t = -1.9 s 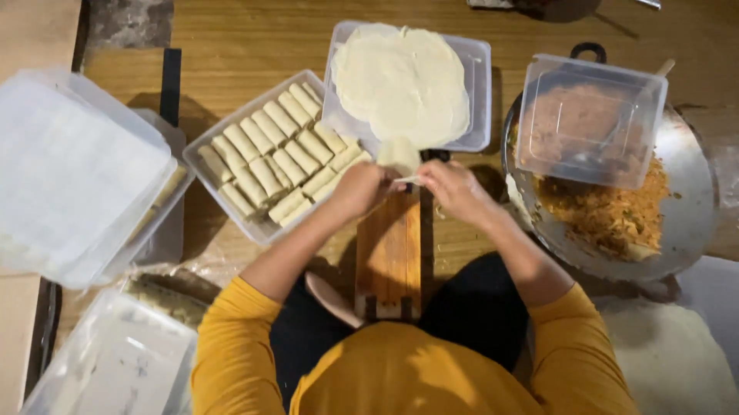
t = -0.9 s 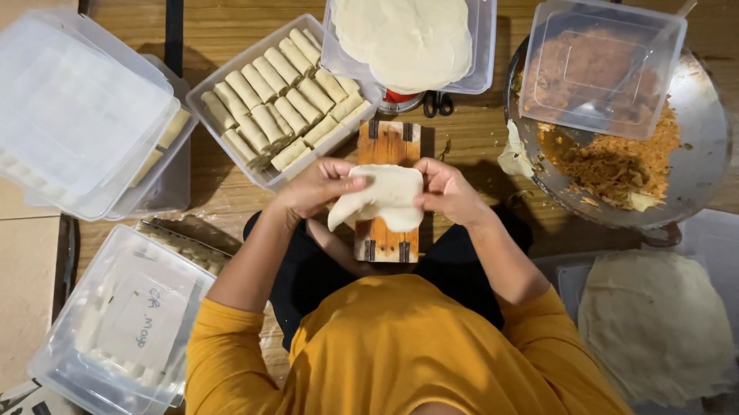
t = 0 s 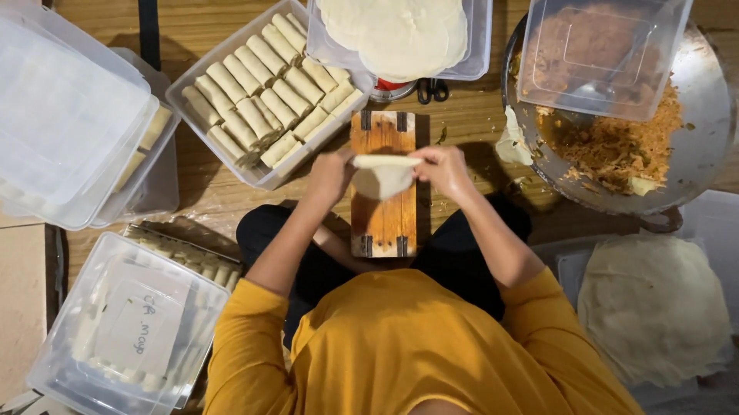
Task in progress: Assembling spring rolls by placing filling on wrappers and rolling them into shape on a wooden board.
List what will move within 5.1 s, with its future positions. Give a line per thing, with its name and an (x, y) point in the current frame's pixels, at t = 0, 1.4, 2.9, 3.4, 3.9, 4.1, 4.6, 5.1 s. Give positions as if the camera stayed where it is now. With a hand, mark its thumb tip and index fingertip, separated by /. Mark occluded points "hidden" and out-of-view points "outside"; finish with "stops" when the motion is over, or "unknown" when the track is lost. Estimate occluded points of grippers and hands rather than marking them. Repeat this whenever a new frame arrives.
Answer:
portion of orange filling: hidden hidden hidden (538, 146) (548, 140) (460, 162) (374, 195) (380, 199)
left hand: (356, 175)/(353, 174) (375, 222)/(356, 185) (373, 222)/(356, 184) (373, 223)/(355, 186) (372, 224)/(354, 189) (372, 222)/(353, 190) (358, 208)/(354, 199) (372, 203)/(369, 193)
right hand: (416, 172)/(408, 161) (579, 150)/(574, 145) (545, 166)/(545, 168) (536, 153)/(532, 148) (553, 146)/(548, 134) (463, 164)/(458, 150) (384, 197)/(377, 183) (387, 201)/(383, 194)

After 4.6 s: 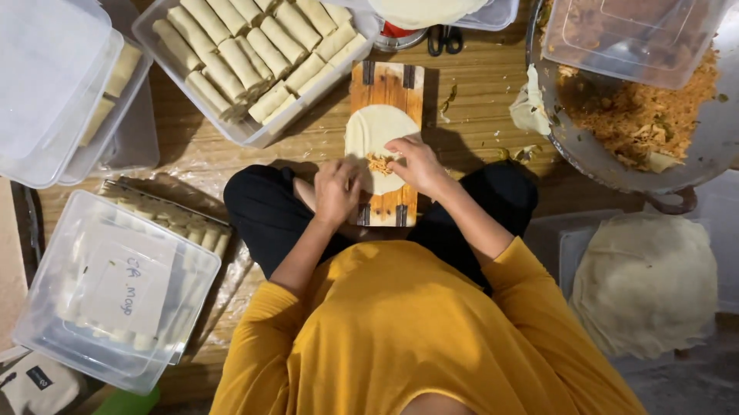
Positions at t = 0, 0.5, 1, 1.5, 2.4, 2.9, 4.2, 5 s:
left hand: (363, 178)/(359, 168) (377, 172)/(374, 161) (380, 168)/(378, 167) (369, 166)/(366, 161) (371, 182)/(373, 163) (379, 189)/(382, 186) (369, 158)/(373, 152) (400, 202)/(394, 163)
right hand: (391, 167)/(384, 150) (393, 170)/(389, 163) (397, 169)/(399, 166) (398, 166)/(393, 164) (389, 185)/(385, 157) (400, 179)/(400, 161) (401, 164)/(402, 152) (399, 167)/(395, 161)

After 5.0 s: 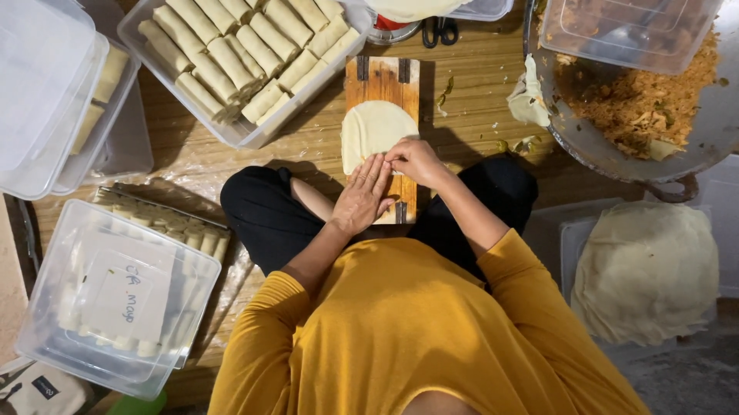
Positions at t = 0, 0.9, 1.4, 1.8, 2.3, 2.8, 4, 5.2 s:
round spring roll wrapper: (379, 138) (365, 137) (360, 144) (364, 148) (366, 144) (366, 136) (371, 145) (372, 143)
left hand: (394, 203)/(387, 163) (389, 197)/(390, 166) (377, 198)/(379, 165) (387, 197)/(379, 167) (359, 177)/(333, 163) (351, 168)/(346, 169) (384, 188)/(373, 160) (372, 177)/(368, 172)
right hand: (392, 167)/(388, 161) (384, 217)/(403, 194) (375, 221)/(400, 192) (399, 221)/(401, 198) (389, 181)/(390, 171) (358, 170)/(358, 169) (361, 122)/(366, 122) (377, 132)/(380, 131)

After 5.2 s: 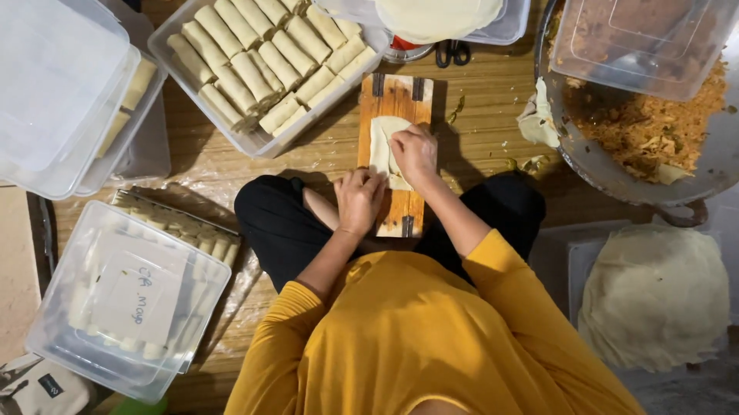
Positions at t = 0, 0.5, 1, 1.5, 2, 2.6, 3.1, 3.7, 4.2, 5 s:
ragged wrapper scrap: (537, 118) (537, 118) (537, 118) (537, 118) (537, 118) (537, 118) (546, 128) (546, 117) (552, 117) (543, 116)
small wrapper patch: hidden hidden hidden hidden hidden hidden hidden (518, 133) (520, 145) (451, 158)
left hand: (386, 186)/(382, 182) (388, 181)/(387, 175) (381, 176)/(381, 142) (381, 175)/(379, 142) (393, 184)/(373, 149) (405, 209)/(392, 170) (477, 171)/(486, 149) (520, 133)/(512, 127) (516, 138)/(506, 132) (464, 200)/(462, 186)
right hand: (392, 143)/(394, 143) (385, 142)/(389, 144) (391, 140)/(395, 140) (376, 121)/(384, 119) (429, 170)/(430, 169) (417, 195)/(419, 188) (529, 147)/(535, 149) (533, 138)/(532, 139) (546, 128)/(535, 136) (455, 169)/(454, 164)

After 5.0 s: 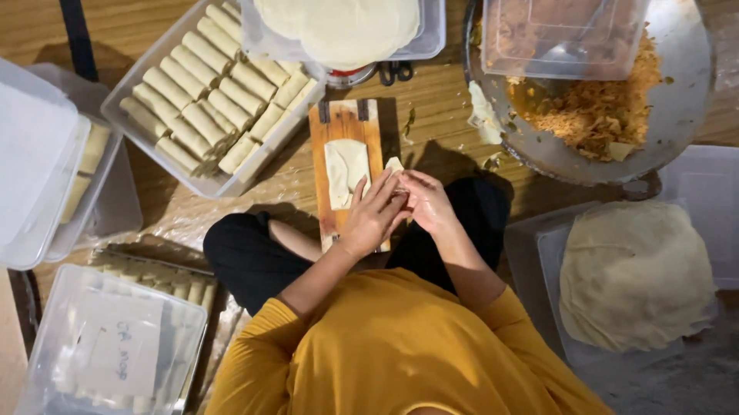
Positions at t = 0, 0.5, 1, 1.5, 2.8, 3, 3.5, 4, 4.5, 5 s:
small wrapper patch: (395, 168) (363, 176) (364, 176) (361, 180) (358, 178) (358, 178) (358, 178) (358, 178) hidden hidden
left hand: (409, 209)/(405, 195) (370, 175)/(362, 177) (362, 172)/(359, 167) (359, 172)/(353, 164) (344, 212)/(343, 198) (343, 214)/(339, 202) (346, 206)/(344, 198) (342, 201)/(344, 197) (343, 184)/(344, 180) (343, 193)/(340, 181)
right hand: (405, 178)/(404, 173) (373, 186)/(374, 174) (366, 188)/(371, 176) (367, 192)/(367, 189) (367, 208)/(368, 203) (366, 212)/(369, 194) (362, 212)/(363, 198) (362, 204)/(361, 197) (367, 184)/(362, 173) (363, 192)/(361, 176)

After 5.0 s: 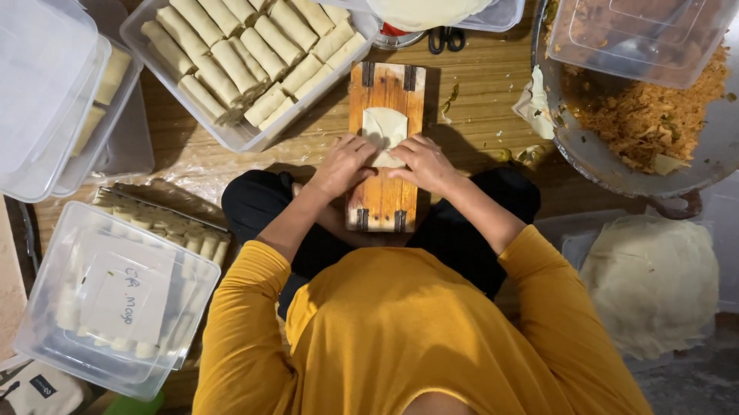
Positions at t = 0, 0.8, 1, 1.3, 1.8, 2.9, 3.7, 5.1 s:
round spring roll wrapper: (385, 139) (387, 130) (389, 131) (386, 125) (388, 117) (393, 103) (373, 173) (355, 172)
left hand: (373, 169)/(373, 156) (385, 139)/(382, 133) (379, 155)/(384, 133) (380, 132)/(370, 123) (382, 135)/(381, 117) (379, 110)/(382, 93) (369, 175)/(369, 172) (349, 173)/(344, 163)
right hand: (393, 170)/(394, 153) (398, 138)/(395, 134) (394, 155)/(392, 133) (399, 135)/(402, 127) (395, 122)/(395, 113) (393, 115)/(389, 97) (378, 177)/(377, 166) (363, 197)/(363, 173)

